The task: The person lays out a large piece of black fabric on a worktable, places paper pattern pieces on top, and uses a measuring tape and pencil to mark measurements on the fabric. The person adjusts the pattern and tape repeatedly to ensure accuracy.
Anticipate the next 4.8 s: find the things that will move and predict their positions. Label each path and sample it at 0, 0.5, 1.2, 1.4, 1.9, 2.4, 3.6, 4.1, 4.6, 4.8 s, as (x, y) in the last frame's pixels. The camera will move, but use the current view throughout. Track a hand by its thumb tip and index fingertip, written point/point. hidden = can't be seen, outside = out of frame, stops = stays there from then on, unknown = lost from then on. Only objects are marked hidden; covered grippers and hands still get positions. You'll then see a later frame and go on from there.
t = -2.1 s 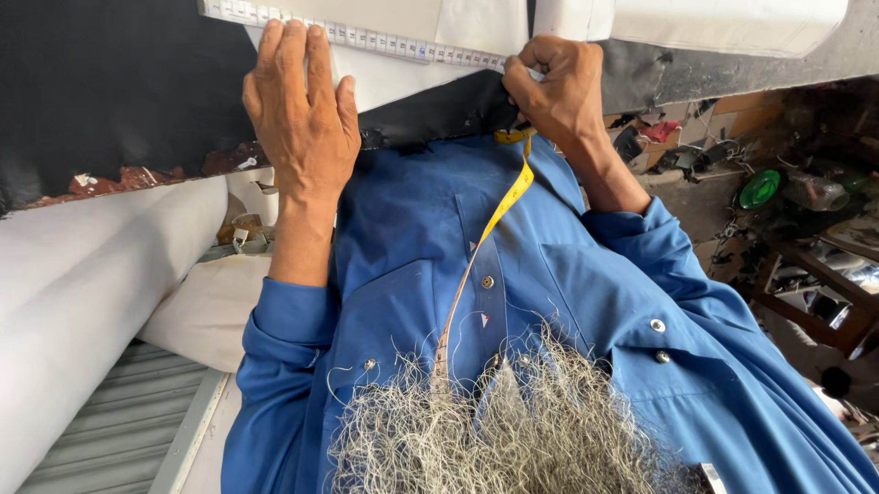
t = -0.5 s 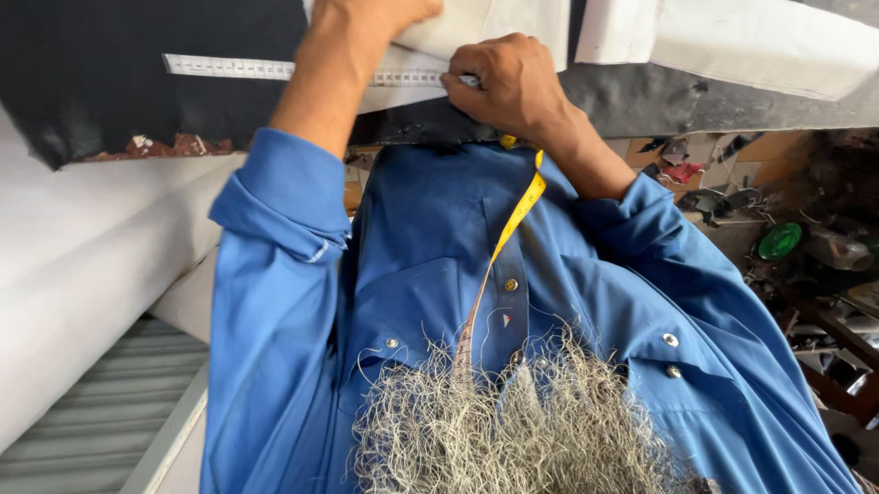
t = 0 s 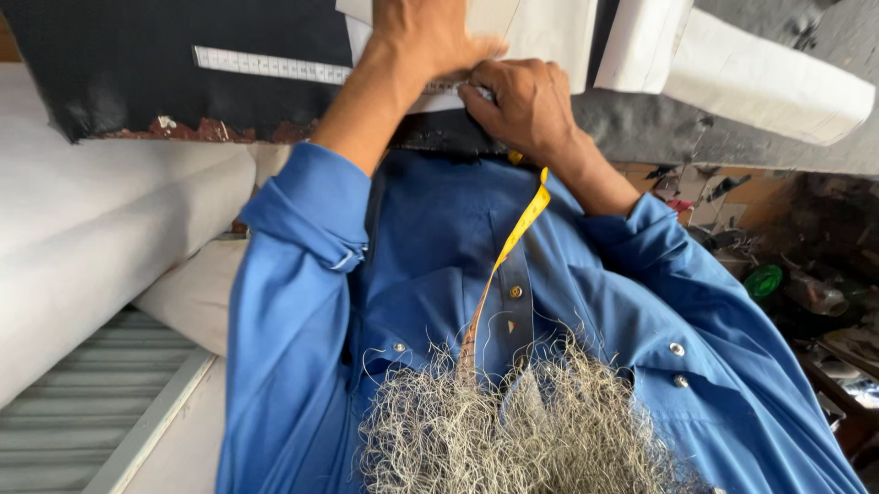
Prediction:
yellow and white measuring tape: (442, 84) (410, 66) (396, 76) (394, 71) (408, 82) (400, 77) (371, 74) stops
wide white pattern sheet: (543, 30) (543, 30) (543, 30) (543, 30) (436, 20) (414, 28) stops
right hand: (461, 85)/(475, 87) (445, 66)/(461, 67) (441, 72)/(454, 74) (436, 67)/(451, 70) (436, 75)/(449, 75) (434, 70)/(447, 72) (396, 69)/(416, 74) (411, 67)/(424, 73) stops

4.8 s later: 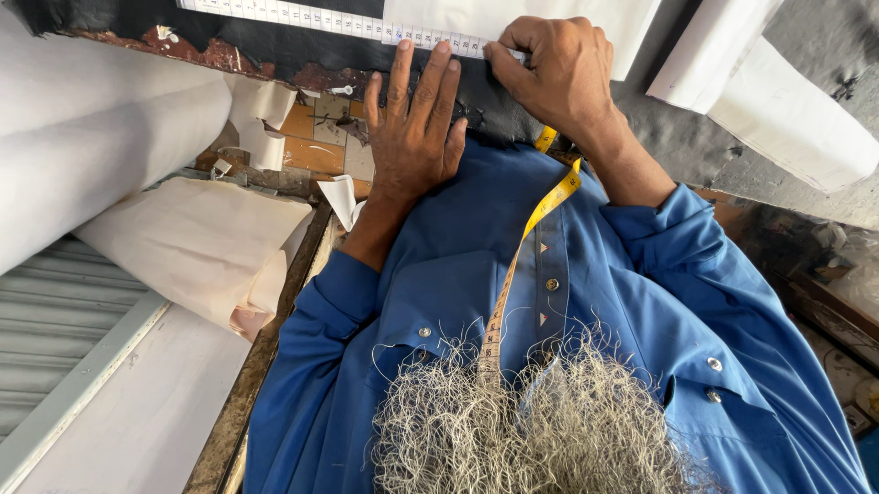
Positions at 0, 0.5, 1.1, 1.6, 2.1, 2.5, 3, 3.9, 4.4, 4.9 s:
yellow and white measuring tape: (459, 44) (459, 43) (461, 43) (463, 50) (558, 74) (602, 69) (605, 67) (606, 70) (605, 70) (623, 66)
left hand: (460, 114)/(453, 65) (461, 115)/(453, 65) (460, 114)/(452, 64) (483, 118)/(465, 58) (502, 126)/(474, 59) (505, 123)/(477, 53) (507, 123)/(478, 50) (501, 123)/(477, 52) (500, 119)/(477, 52) (611, 111)/(641, 85)
right hand: (498, 46)/(506, 53) (500, 45)/(507, 53) (499, 45)/(509, 53) (501, 54)/(516, 55) (627, 87)/(625, 88) (642, 79)/(651, 70) (642, 77)/(648, 72) (648, 82)/(655, 74) (642, 78)/(649, 78) (644, 75)/(653, 74)

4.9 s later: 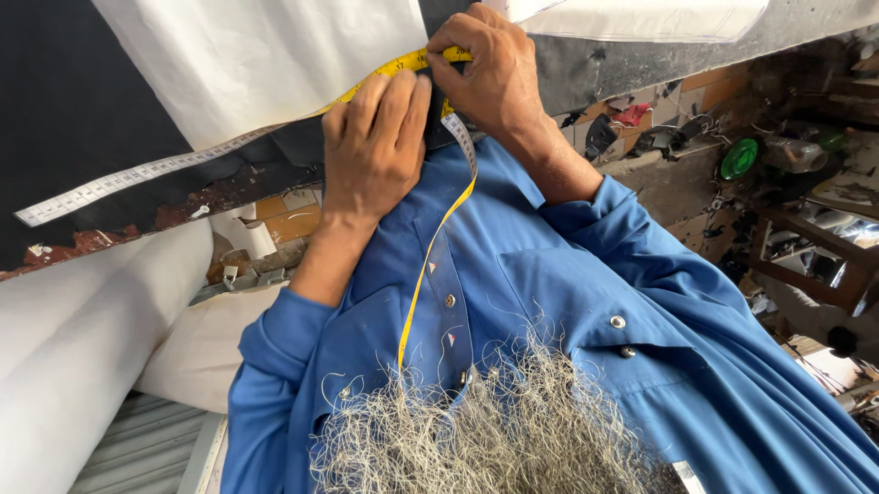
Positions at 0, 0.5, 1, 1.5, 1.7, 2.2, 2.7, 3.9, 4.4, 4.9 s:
yellow and white measuring tape: (398, 65) (370, 79) (325, 130) (277, 140) (277, 142) (275, 139) (265, 137) (285, 131) stops
yellow pen: hidden outside outside (728, 12) (647, 33) (426, 92) (352, 91) (356, 94) (356, 94) hidden
left hand: (409, 114)/(418, 77) (413, 118)/(393, 79) (399, 156)/(367, 117) (363, 170)/(315, 134) (366, 164)/(314, 128) (367, 167)/(314, 128) (368, 164)/(316, 130) (369, 171)/(317, 134) stops
right hand: (434, 54)/(440, 48) (419, 68)/(428, 58) (390, 142)/(383, 106) (649, 10)/outside outside (409, 83)/(423, 99) (318, 110)/(308, 104) (326, 112)/(320, 107) (323, 114)/(319, 109) unknown

